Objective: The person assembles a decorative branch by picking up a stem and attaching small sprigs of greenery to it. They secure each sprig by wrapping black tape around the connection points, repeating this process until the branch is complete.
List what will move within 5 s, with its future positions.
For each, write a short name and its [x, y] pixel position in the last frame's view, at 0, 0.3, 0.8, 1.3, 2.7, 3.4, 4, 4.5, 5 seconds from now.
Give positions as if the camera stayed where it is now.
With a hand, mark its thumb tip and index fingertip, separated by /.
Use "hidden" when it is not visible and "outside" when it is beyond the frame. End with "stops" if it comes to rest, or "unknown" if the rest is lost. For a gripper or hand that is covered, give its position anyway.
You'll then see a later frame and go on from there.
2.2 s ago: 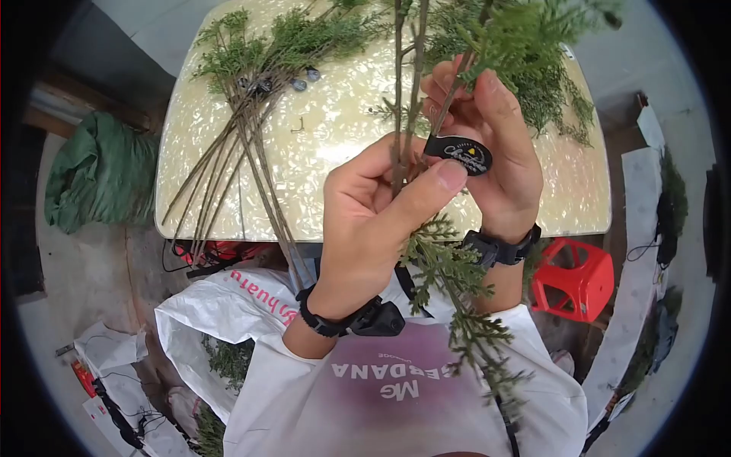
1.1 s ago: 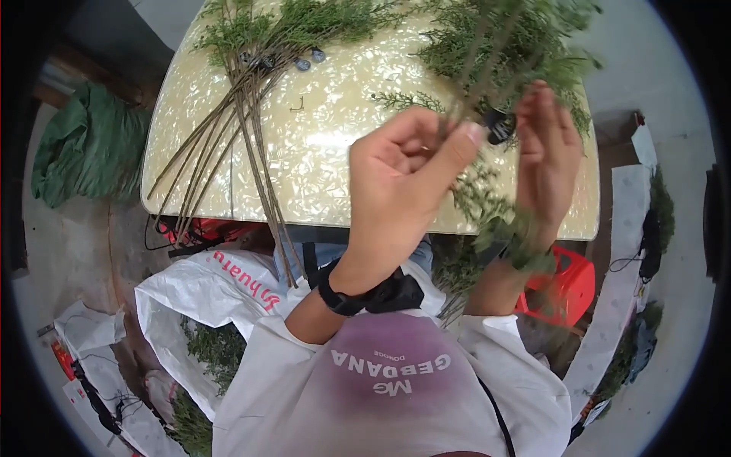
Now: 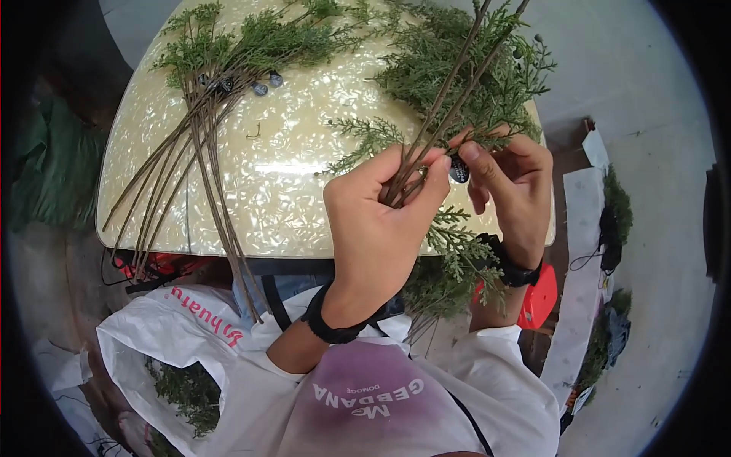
forked artificial cypress branch with black tag: [425, 158] [418, 155] [336, 111] [191, 102] [292, 137] [319, 122] [328, 125] [321, 123] [309, 118]
small green cypress sprig: [365, 137] [365, 137] [365, 137] [373, 131] [372, 79] [384, 85] [381, 93] [378, 95] [367, 98]
left hand: [444, 169]/[439, 157] [432, 170]/[429, 158] [361, 128]/[355, 114] [224, 129]/[209, 113] [299, 199]/[304, 159] [314, 181]/[332, 164] [326, 172]/[343, 156] [294, 158]/[321, 166] [295, 158]/[304, 124]
right hand: [468, 147]/[462, 143] [456, 150]/[449, 134] [472, 128]/[465, 110] [412, 143]/[412, 131] [352, 117]/[312, 112] [364, 109]/[330, 103] [360, 118]/[328, 105] [358, 119]/[326, 108] [347, 126]/[320, 116]

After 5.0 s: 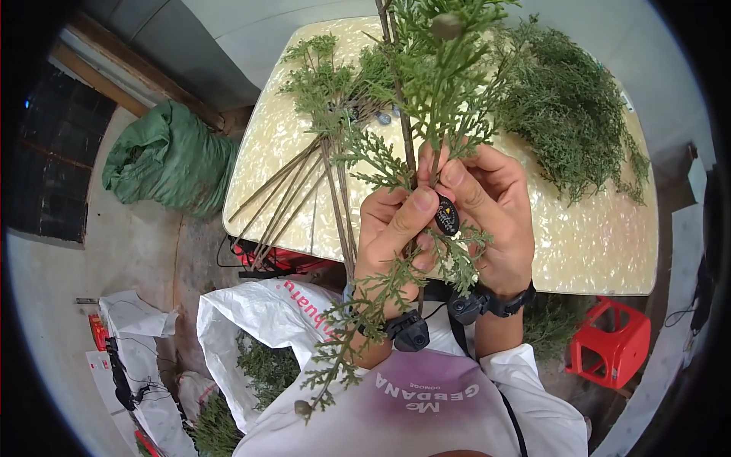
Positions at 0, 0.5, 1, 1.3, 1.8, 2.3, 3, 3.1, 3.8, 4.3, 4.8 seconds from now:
forked artificial cypress branch with black tag: [420, 154] [400, 145] [342, 133] [348, 128] [381, 126] [391, 118] [449, 126] [471, 133] [474, 139] [476, 139] [486, 144]
small green cypress sprig: [468, 137] [442, 104] hidden hidden hidden hidden hidden hidden hidden hidden hidden
small green cypress sprig: hidden hidden hidden [486, 164] [493, 178] [484, 169] [558, 172] [563, 175] [531, 147] [535, 148] [539, 149]
left hand: [408, 186]/[419, 157] [336, 186]/[417, 159] [338, 207]/[358, 180] [348, 217]/[367, 185] [372, 202]/[401, 178] [391, 177]/[408, 174] [455, 170]/[457, 163] [464, 180]/[465, 172] [479, 193]/[473, 174] [475, 189]/[469, 174] [481, 186]/[473, 184]
right hand: [447, 164]/[428, 154] [449, 133]/[430, 118] [503, 170]/[487, 158] [506, 191]/[506, 187] [494, 207]/[505, 204] [487, 200]/[498, 198] [540, 194]/[540, 196] [541, 193]/[537, 192] [508, 164]/[510, 156] [515, 168]/[519, 161] [519, 166]/[522, 163]

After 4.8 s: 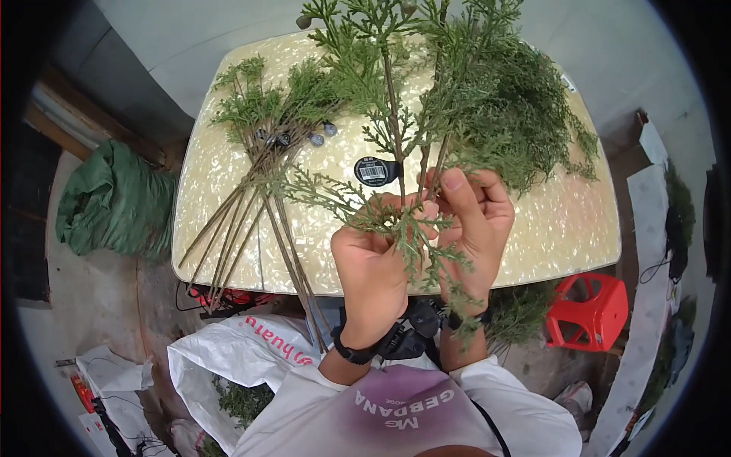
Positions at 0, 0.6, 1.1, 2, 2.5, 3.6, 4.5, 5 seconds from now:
forked artificial cypress branch with black tag: [420, 158] [394, 156] [390, 168] [386, 152] [396, 145] [386, 155] [376, 136] [258, 183]
small green cypress sprig: [480, 154] [459, 153] [451, 157] [451, 160] [460, 155] [473, 125] [411, 106] hidden
left hand: [421, 204]/[413, 201] [402, 210]/[388, 200] [406, 203]/[390, 201] [399, 197]/[395, 187] [409, 188]/[403, 177] [393, 201]/[400, 203] [395, 215]/[394, 188] [304, 268]/[317, 251]
right hand: [459, 175]/[462, 172] [439, 181]/[447, 174] [429, 182]/[440, 173] [415, 189]/[433, 177] [439, 182]/[450, 160] [449, 164]/[469, 152] [419, 154]/[431, 131] [237, 165]/[228, 150]

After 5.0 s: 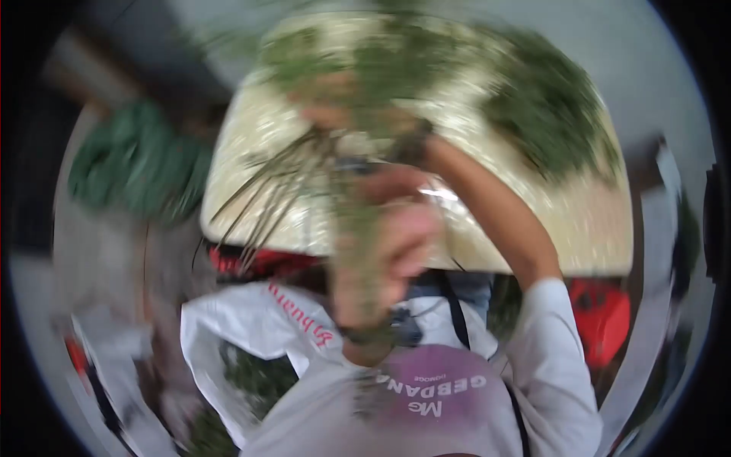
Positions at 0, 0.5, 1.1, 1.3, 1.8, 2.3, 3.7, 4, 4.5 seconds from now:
forked artificial cypress branch with black tag: [371, 126] [372, 124] [390, 98] [408, 98] [384, 121] [386, 125] [428, 118] [467, 130] [474, 133]
small green cypress sprig: hidden hidden hidden [523, 149] [490, 177] [477, 161] [477, 161] hidden hidden
small green cypress sprig: hidden hidden hidden hidden hidden [536, 140] [536, 131] [522, 123] [520, 121]
left hand: [406, 215]/[417, 200] [369, 156]/[403, 137] [403, 141]/[407, 114] [412, 142]/[428, 115] [390, 149]/[408, 118] [399, 156]/[411, 124] [440, 156]/[442, 143] [478, 172]/[470, 159] [479, 179]/[471, 161]
right hand: [309, 118]/[300, 103] [402, 173]/[395, 151] [577, 166]/[590, 138] [526, 178]/[533, 154] [511, 219]/[510, 203] [526, 177]/[524, 150] [518, 149]/[511, 149] [511, 149]/[494, 144] [510, 144]/[489, 142]

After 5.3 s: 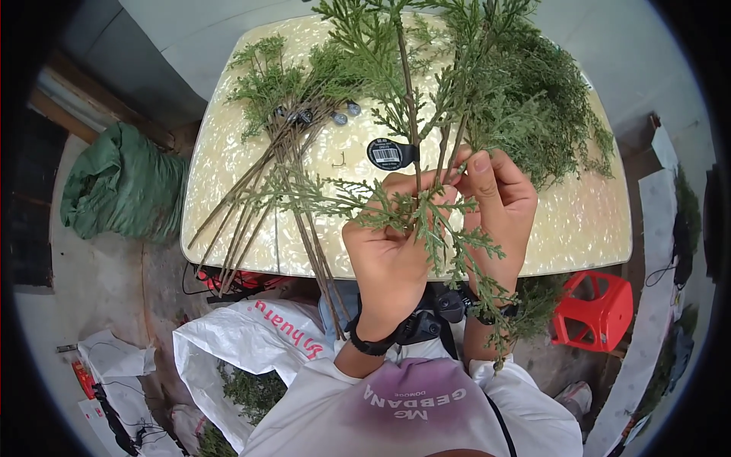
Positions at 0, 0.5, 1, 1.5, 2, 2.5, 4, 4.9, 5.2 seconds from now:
forked artificial cypress branch with black tag: [437, 143] [421, 139] [313, 134] [356, 133] [461, 165] [463, 151] [467, 132] [464, 135] [451, 119]
small green cypress sprig: hidden hidden [402, 194] [482, 131] [537, 137] [526, 130] [511, 116] [494, 114] hidden
small green cypress sprig: [491, 126] [484, 151] [384, 118] hidden hidden hidden hidden hidden hidden
left hand: [446, 199]/[442, 178] [424, 192]/[421, 173] [328, 142]/[337, 130] [358, 170]/[374, 128] [443, 220]/[466, 178] [446, 199]/[459, 166] [450, 199]/[469, 175] [465, 187]/[449, 179] [441, 354]/[435, 336]
right hand: [476, 157]/[460, 152] [456, 176]/[456, 152] [437, 172]/[425, 160] [465, 167]/[466, 165] [558, 179]/[519, 170] [543, 165]/[508, 149] [525, 155]/[505, 143] [497, 160]/[481, 141] [493, 154]/[483, 126]

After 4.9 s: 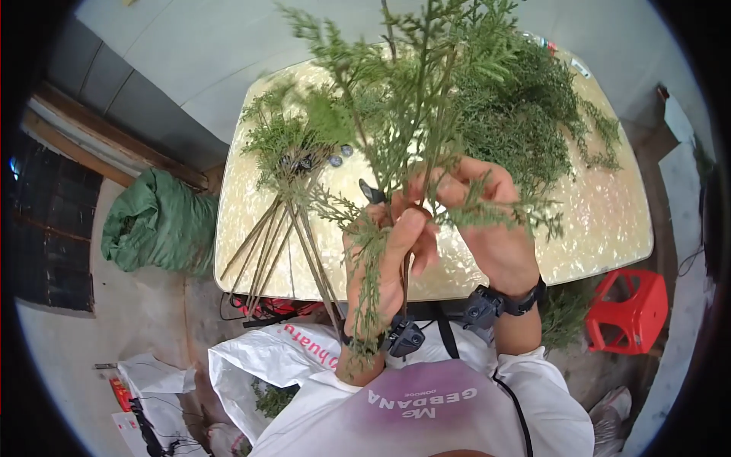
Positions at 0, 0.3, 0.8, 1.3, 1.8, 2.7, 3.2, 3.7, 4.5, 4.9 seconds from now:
forked artificial cypress branch with black tag: [405, 171] [402, 156] [371, 175] [346, 170] [332, 171] [457, 158] [487, 177] [488, 180] [493, 176] [496, 175]
small green cypress sprig: hidden hidden hidden hidden [552, 164] [574, 129] [580, 132] [575, 129] [570, 142] [565, 148]
left hand: [412, 217]/[405, 211] [399, 363]/[391, 347] [372, 212]/[354, 148] [340, 172]/[341, 160] [248, 206]/[306, 172] [474, 165]/[470, 157] [517, 200]/[504, 204] [515, 192]/[503, 198] [522, 191]/[514, 183] [519, 194]/[509, 198]
right hand: [434, 190]/[422, 174] [444, 181]/[437, 155] [404, 190]/[389, 173] [414, 215]/[408, 163] [554, 182]/[554, 174] [546, 121]/[514, 80] [556, 155]/[535, 138] [542, 138]/[537, 132] [537, 155]/[536, 149] [533, 166]/[530, 159]

